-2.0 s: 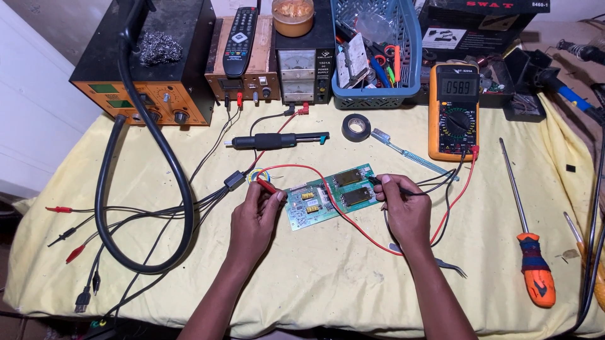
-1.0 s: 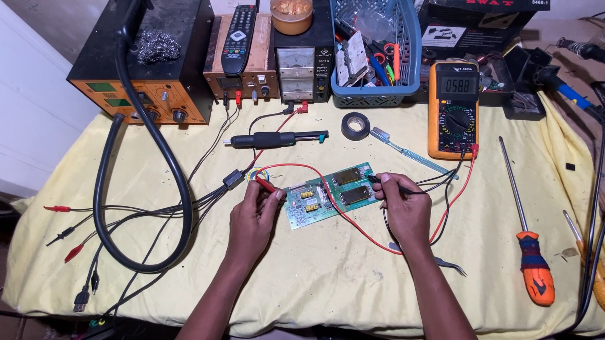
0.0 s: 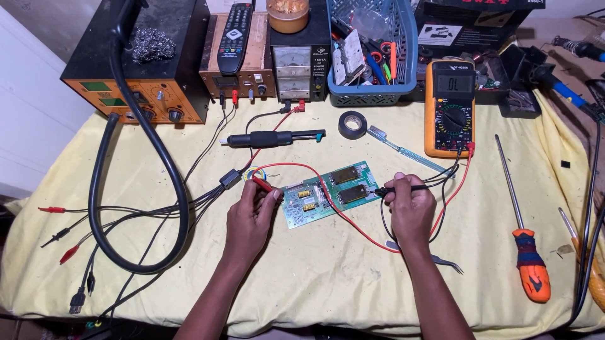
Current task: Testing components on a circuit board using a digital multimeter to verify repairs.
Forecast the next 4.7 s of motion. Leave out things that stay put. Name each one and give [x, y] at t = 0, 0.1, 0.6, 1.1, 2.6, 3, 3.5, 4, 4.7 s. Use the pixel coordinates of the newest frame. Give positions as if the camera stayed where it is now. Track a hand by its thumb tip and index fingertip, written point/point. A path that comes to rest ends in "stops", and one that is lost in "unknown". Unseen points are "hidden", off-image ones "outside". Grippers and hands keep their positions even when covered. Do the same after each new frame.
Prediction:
black multimeter probe: [394, 190] [395, 190] [394, 190] [393, 190] [406, 184] [403, 184] stops
right hand: [399, 176]/[384, 188] [400, 176]/[385, 188] [399, 177]/[384, 189] [396, 175]/[383, 190] [411, 174]/[395, 166] [402, 175]/[387, 169] [387, 183]/[384, 173] [388, 181]/[385, 172] [392, 179]/[385, 170]

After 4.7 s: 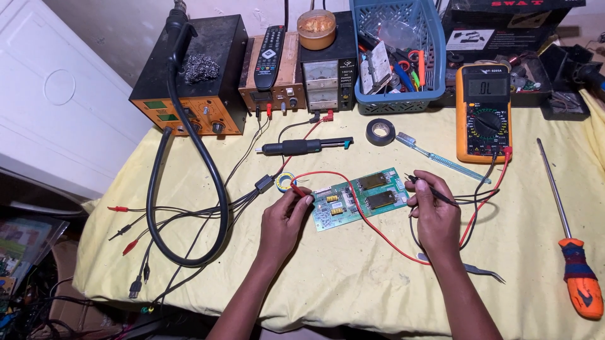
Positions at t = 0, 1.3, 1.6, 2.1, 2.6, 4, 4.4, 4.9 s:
red multimeter probe: [300, 192] [319, 167] [319, 167] [318, 167] [309, 166] [294, 212] [297, 213] [303, 217]
black multimeter probe: [431, 190] [364, 191] [363, 190] [374, 185] [408, 171] [408, 177] stops
left hand: [308, 197]/[311, 190] [326, 174]/[325, 179] [325, 174]/[326, 179] [326, 174]/[328, 177] [315, 173]/[314, 181] [311, 215]/[314, 219] [313, 216]/[316, 220] [314, 219]/[318, 222]
right hand: [421, 182]/[415, 174] [355, 187]/[349, 190] [355, 186]/[349, 190] [369, 182]/[363, 180] [405, 178]/[405, 159] stops

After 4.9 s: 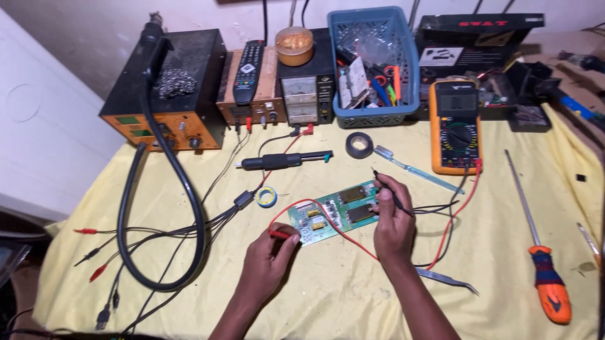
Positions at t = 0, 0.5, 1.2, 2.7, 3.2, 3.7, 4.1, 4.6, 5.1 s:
black multimeter probe: [389, 192] [421, 205] [405, 209] [403, 210] [402, 208] [400, 199] [398, 196] [404, 205] [400, 204]
right hand: [386, 191]/[379, 177] [428, 190]/[412, 202] [402, 198]/[391, 208] [401, 199]/[391, 209] [396, 197]/[389, 208] [390, 188]/[386, 207] [389, 186]/[386, 205] [404, 191]/[395, 204] [396, 192]/[389, 203]

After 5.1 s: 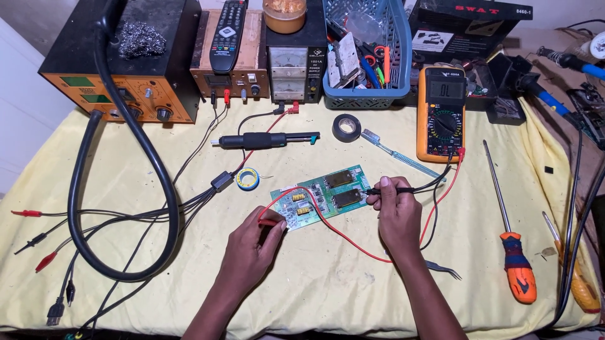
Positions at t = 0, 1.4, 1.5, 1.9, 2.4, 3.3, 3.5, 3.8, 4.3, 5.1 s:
black multimeter probe: [388, 191] [386, 190] [389, 189] [385, 188] [382, 179] [379, 175] [383, 179] [408, 181] [400, 183] [399, 188]
right hand: [385, 178]/[375, 189] [386, 177]/[375, 190] [391, 176]/[378, 187] [386, 176]/[375, 188] [378, 167]/[373, 183] [373, 166]/[372, 183] [378, 169]/[372, 184] [422, 169]/[399, 177] [404, 170]/[385, 185] [414, 176]/[385, 186]

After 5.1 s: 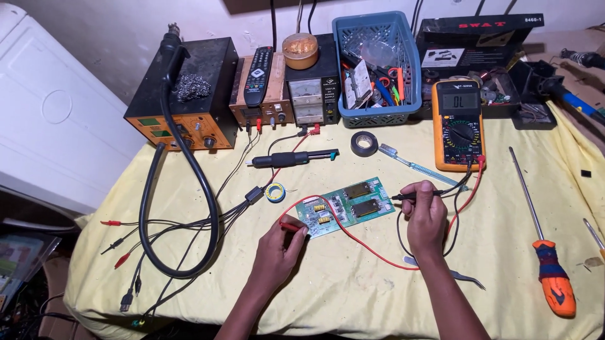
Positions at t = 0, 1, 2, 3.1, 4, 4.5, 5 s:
green circuit board: [345, 208] [345, 208] [345, 209] [343, 185] [328, 196] [332, 200] [333, 203]
red multimeter probe: [292, 228] [293, 227] [410, 209] [430, 197] [422, 198] stops
black multimeter probe: [414, 195] [409, 194] [429, 202] [449, 188] [438, 191] [433, 192] [431, 192]
left hand: [303, 230]/[304, 230] [303, 230]/[302, 231] [393, 231]/[390, 213] [352, 189]/[334, 162] [300, 166]/[342, 167] [306, 171]/[334, 172] [306, 175]/[333, 174]
right hand: [427, 183]/[402, 194] [403, 189]/[400, 176] [414, 200]/[411, 199] [434, 191]/[430, 187] [426, 189]/[423, 188] [421, 188]/[417, 187] [421, 187]/[415, 186]

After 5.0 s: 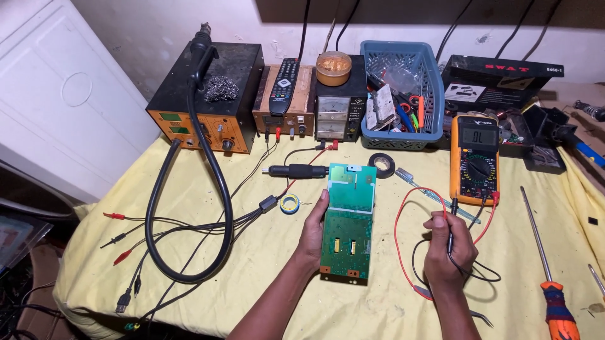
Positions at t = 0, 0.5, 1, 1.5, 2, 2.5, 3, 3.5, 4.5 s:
green circuit board: [349, 222] [348, 223] [342, 218] [334, 223] [360, 227] [350, 220] [353, 218] stops
red multimeter probe: [437, 228] [436, 228] [430, 240] [430, 241] [428, 239] [436, 234] [445, 215] [405, 239] [310, 197]
black multimeter probe: [452, 224] [450, 224] [448, 224] [448, 224] [445, 221] [464, 226] [476, 240] [440, 231] [434, 229]
left hand: [327, 191]/[353, 193] [327, 192]/[363, 195] [316, 190]/[365, 202] [323, 188]/[345, 197] [384, 234]/[370, 188] [376, 239]/[374, 198] [377, 233]/[382, 197] [400, 248]/[401, 227] [321, 203]/[322, 198]
right hand: [442, 218]/[434, 215] [441, 218]/[434, 215] [440, 217]/[430, 217] [441, 217]/[429, 216] [440, 213]/[427, 213] [459, 216]/[446, 214] [477, 227]/[471, 220] [425, 236]/[417, 234] [433, 222]/[426, 201]

